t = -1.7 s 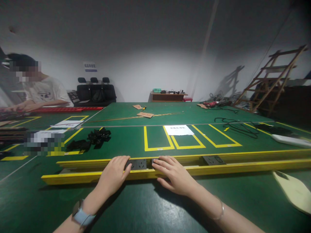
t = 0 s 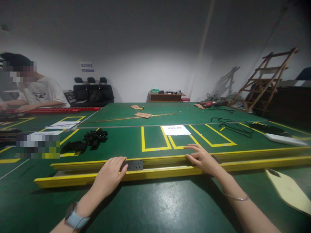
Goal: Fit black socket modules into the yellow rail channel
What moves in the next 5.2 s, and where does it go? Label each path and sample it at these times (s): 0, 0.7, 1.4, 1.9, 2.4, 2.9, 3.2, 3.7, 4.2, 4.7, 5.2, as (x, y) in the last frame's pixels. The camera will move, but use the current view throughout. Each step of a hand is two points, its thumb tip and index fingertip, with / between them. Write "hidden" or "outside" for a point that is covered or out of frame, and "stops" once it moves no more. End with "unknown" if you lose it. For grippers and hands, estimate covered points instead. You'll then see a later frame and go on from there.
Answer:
black switch module with white marking: (192, 160) (199, 158) hidden hidden (204, 160) stops
black socket module: (137, 165) (137, 165) (137, 165) (137, 165) (137, 165) (134, 165) (135, 165) (134, 165) (142, 164) (144, 165) (148, 165)
right hand: (186, 157)/(192, 165) (193, 159)/(191, 155) (196, 160)/(190, 155) (200, 160)/(189, 155) (170, 168)/(160, 163) (143, 180)/(136, 166) (143, 178)/(137, 166) (139, 186)/(131, 167) (144, 181)/(137, 166) (143, 184)/(138, 169) (143, 179)/(142, 172)

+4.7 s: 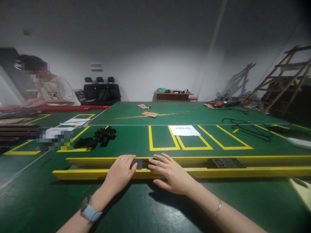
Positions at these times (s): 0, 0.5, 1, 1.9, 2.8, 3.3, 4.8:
black socket module: (154, 164) (158, 164) (166, 162) (177, 160) (212, 158) hidden (231, 163)
right hand: (155, 184)/(148, 168) (154, 179)/(153, 171) (160, 163)/(161, 163) (174, 161)/(172, 159) (202, 160)/(205, 155) unknown

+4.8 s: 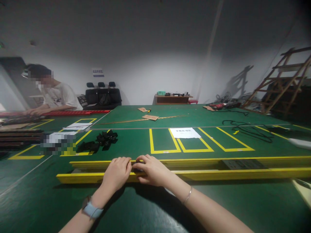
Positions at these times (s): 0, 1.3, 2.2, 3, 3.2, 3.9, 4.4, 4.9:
black socket module: (136, 167) (134, 166) (140, 167) (150, 164) (150, 165) (205, 162) (221, 163) (222, 162)
right hand: (140, 179)/(133, 168) (133, 180)/(132, 168) (135, 173)/(138, 170) (149, 166)/(148, 166) (149, 166)/(147, 165) (202, 163)/(195, 151) (213, 163)/(211, 158) (215, 163)/(211, 159)

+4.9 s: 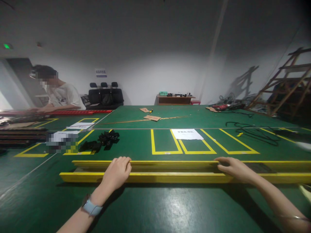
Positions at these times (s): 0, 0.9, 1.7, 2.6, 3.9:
black socket module: hidden hidden hidden (109, 149) (97, 144)
left hand: (129, 163)/(131, 164) (130, 163)/(131, 163) (110, 145)/(111, 144) (111, 152)/(109, 148) (100, 143)/(99, 136)

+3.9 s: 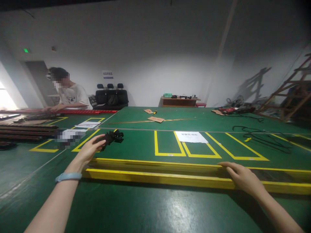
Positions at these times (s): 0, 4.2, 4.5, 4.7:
black socket module: (104, 142) (77, 163) (79, 163) (80, 163)
left hand: (106, 141)/(105, 135) (76, 160)/(74, 163) (78, 159)/(75, 163) (78, 160)/(75, 162)

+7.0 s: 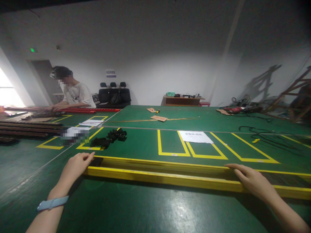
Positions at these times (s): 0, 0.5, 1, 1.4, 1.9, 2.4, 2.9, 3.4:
black socket module: (91, 161) (97, 162) (104, 163) stops
left hand: (95, 154)/(93, 161) (96, 153)/(95, 159) (102, 155)/(102, 158) (103, 157)/(105, 159) (106, 157)/(107, 159) (105, 154)/(106, 160) stops
right hand: (234, 170)/(226, 167) (235, 169)/(226, 167) (234, 170)/(226, 167) (234, 170)/(227, 167) (166, 172)/(156, 167) (115, 174)/(109, 167) stops

